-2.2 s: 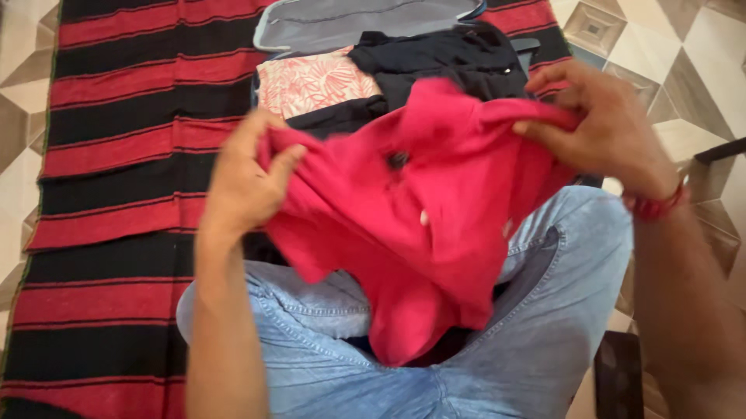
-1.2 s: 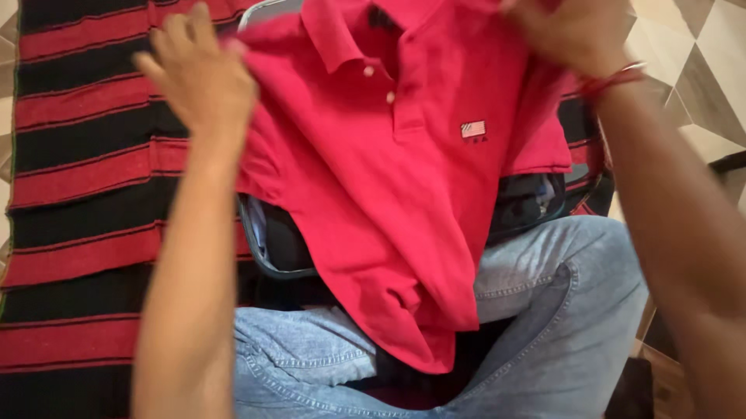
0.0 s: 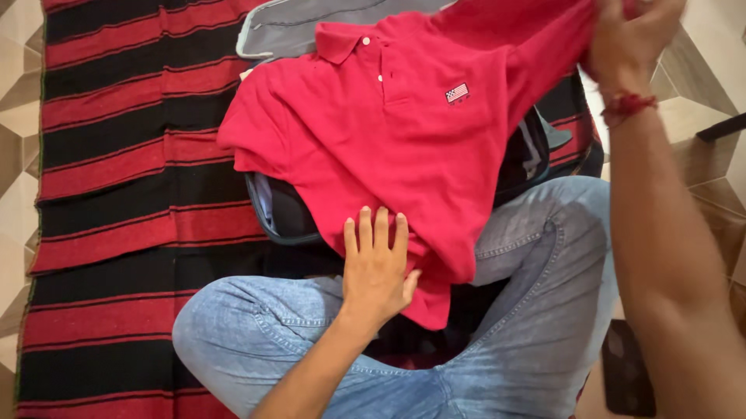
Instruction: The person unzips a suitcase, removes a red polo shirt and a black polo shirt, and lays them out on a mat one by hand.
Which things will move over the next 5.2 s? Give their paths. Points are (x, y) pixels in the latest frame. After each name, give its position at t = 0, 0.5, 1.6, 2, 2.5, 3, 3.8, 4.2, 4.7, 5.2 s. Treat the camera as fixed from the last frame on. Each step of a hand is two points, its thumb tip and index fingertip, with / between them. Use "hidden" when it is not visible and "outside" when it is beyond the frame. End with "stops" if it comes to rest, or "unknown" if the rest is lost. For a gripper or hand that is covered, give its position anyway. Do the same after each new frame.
red polo shirt: (390, 157) (392, 159) (383, 167) (390, 178) (388, 182) (396, 187) (386, 190) (388, 189) (406, 195) (403, 189)
left hand: (413, 273)/(398, 218) (401, 260)/(394, 239) (311, 273)/(322, 250) (381, 323)/(387, 303) (344, 328)/(366, 275) (304, 313)/(312, 264) (232, 313)/(261, 283) (219, 289)/(229, 280) (253, 224)/(228, 235) (241, 137)/(224, 132)
right hand: (606, 5)/(625, 3) (523, 140)/(537, 139) (413, 324)/(414, 290) (417, 381)/(409, 358) (443, 270)/(436, 257) (508, 266)/(484, 234) (481, 259)/(463, 244) (606, 191)/(623, 207) (550, 158)/(568, 162) (525, 71)/(532, 73)

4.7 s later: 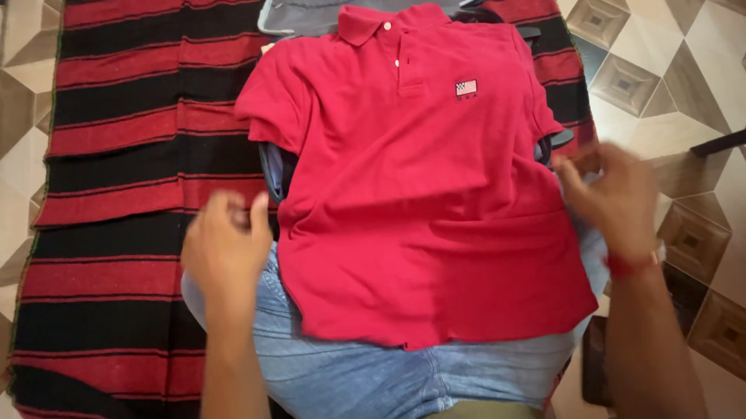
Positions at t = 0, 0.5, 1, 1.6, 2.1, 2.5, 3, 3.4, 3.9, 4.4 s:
red polo shirt: (414, 186) (408, 183) (399, 184) (403, 177) (404, 172) (408, 173) (403, 186) (408, 180) (405, 181) (411, 179)
left hand: (264, 199)/(238, 208) (255, 115)/(239, 108) (226, 110)/(202, 107) (269, 114)/(254, 124) (240, 81)/(232, 91) (277, 108)/(246, 86) (337, 294)/(319, 265) (317, 307)/(314, 298) (323, 287)/(280, 309) (322, 162)/(316, 150)
right hand: (557, 162)/(574, 167) (537, 79)/(544, 81) (524, 78)/(533, 80) (550, 51)/(547, 62) (553, 47)/(556, 46) (510, 68)/(530, 42) (496, 203)/(505, 195) (515, 299)/(507, 286) (514, 259)/(510, 239) (483, 104)/(483, 97)

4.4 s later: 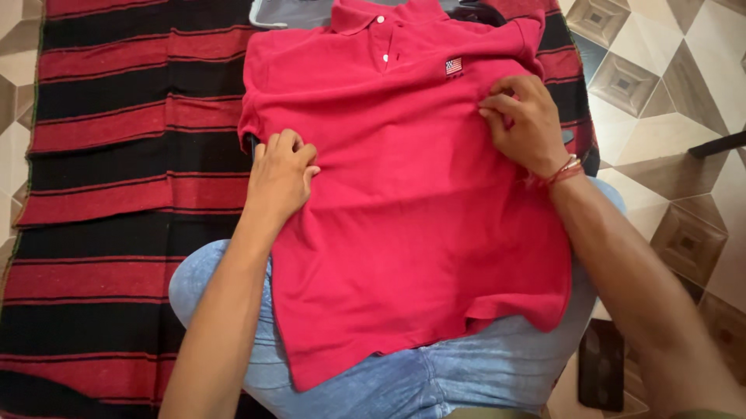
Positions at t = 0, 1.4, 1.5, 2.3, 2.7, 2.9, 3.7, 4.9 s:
red polo shirt: (410, 186) (414, 184) (413, 181) (409, 185) (401, 184) (401, 192) (414, 221) (407, 207)
left hand: (318, 167)/(312, 155) (228, 33)/(216, 29) (235, 34)/(221, 27) (256, 71)/(239, 89) (261, 78)/(242, 104) (228, 73)/(223, 90) (335, 199)/(314, 185) (305, 188)/(292, 161)

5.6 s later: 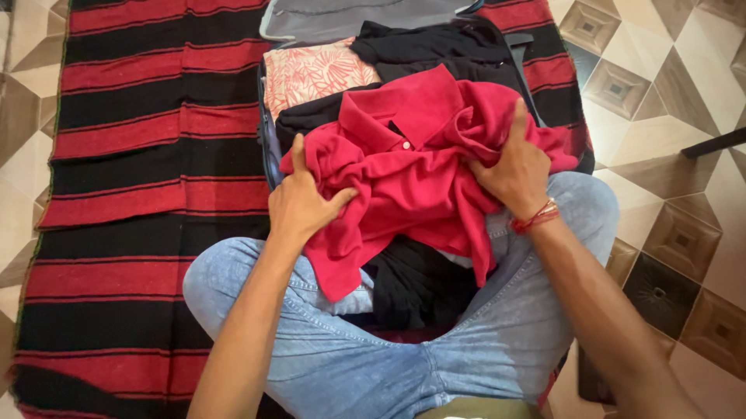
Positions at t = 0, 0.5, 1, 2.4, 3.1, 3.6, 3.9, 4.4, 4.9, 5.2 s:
red polo shirt: (410, 186) (402, 182) (386, 187) outside (121, 298) (141, 235) (154, 232) (158, 227) (163, 236) (160, 236)
left hand: (356, 193)/(296, 146) (361, 184)/(353, 153) (348, 167)/(344, 160) outside outside outside (158, 202)/(115, 185) (214, 254)/(205, 258) (228, 274)/(221, 274) (207, 312)/(201, 308)
right hand: (466, 158)/(505, 113) (422, 193)/(424, 178) (387, 202)/(389, 187) (17, 312)/(51, 308) (190, 187)/(200, 187) (198, 122)/(211, 116) (237, 148)/(234, 128) (257, 169)/(255, 162) (267, 175)/(266, 167) (264, 180)/(261, 169)

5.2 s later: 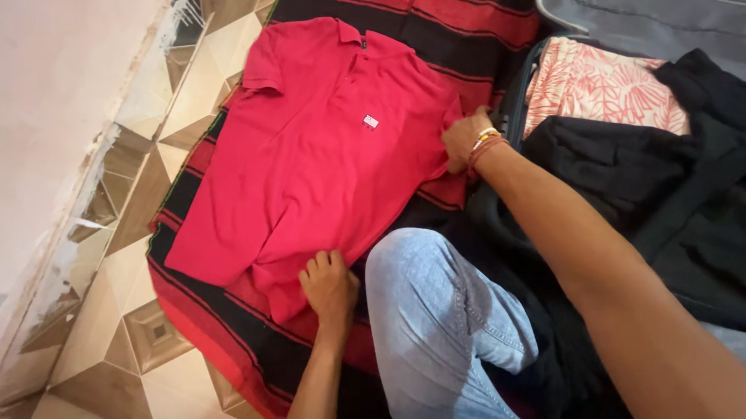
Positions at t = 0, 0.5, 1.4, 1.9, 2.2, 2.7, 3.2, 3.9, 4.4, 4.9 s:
red polo shirt: (321, 163) (322, 164) (317, 176) (318, 179) (311, 182) (304, 187) stops
left hand: (344, 267)/(341, 261) (328, 301)/(322, 287) (188, 255)/(173, 254) (185, 255)/(173, 259) (137, 252)/(129, 259) (165, 261)/(119, 261) (327, 203)/(310, 189) (651, 224)/(645, 210) outside outside
right hand: (457, 162)/(455, 147) (406, 220)/(404, 208) (310, 259)/(311, 237) (345, 365)/(350, 343) (347, 368)/(345, 360) (330, 388)/(329, 373) (352, 268)/(346, 254) (651, 227)/(650, 211) (709, 248)/(720, 241) (718, 251)/(731, 243)

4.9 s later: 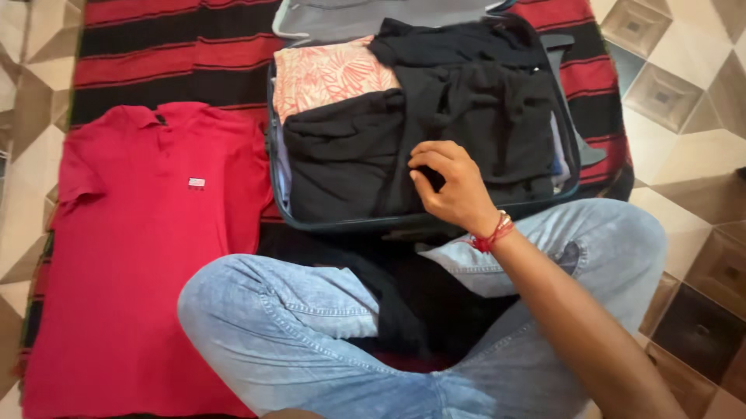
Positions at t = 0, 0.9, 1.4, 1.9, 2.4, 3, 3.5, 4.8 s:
left hand: outside (396, 187)/(388, 186) (395, 196)/(387, 186) (364, 177)/(367, 171) (398, 191)/(386, 180) (395, 186)/(375, 181) (340, 210)/(312, 193) (268, 130)/(269, 122)
right hand: (414, 176)/(413, 168) (403, 191)/(418, 163) (418, 175)/(418, 148) (408, 208)/(411, 143) (498, 134)/(543, 96) (489, 133)/(533, 106) (373, 136)/(385, 93) (220, 141)/(224, 138)

